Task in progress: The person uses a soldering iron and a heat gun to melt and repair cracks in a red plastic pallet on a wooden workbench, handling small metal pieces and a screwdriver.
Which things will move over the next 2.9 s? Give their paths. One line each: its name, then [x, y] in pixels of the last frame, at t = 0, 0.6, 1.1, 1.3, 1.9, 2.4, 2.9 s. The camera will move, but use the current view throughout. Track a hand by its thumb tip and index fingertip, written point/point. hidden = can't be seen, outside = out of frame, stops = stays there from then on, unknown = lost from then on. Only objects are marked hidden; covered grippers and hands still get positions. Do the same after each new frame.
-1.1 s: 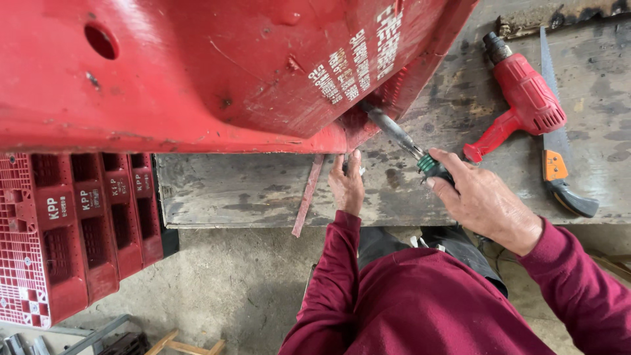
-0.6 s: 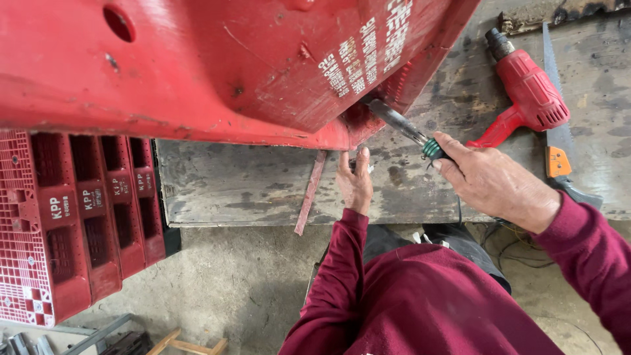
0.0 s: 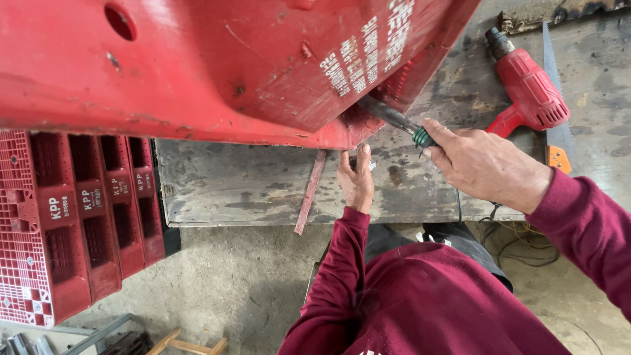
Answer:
soldering iron with green collar: [416, 132] [414, 127] [408, 129] [405, 126] [418, 129] [411, 130] [418, 151]
large red plastic pallet with white lettering: [246, 67] [256, 72] [253, 67] [258, 63] [258, 67] [259, 70] [260, 73]
right hand: [430, 154]/[430, 117] [425, 148]/[427, 115] [426, 151]/[427, 112] [416, 148]/[417, 106] [432, 151]/[430, 120] [426, 153]/[428, 115] [437, 174]/[434, 134]

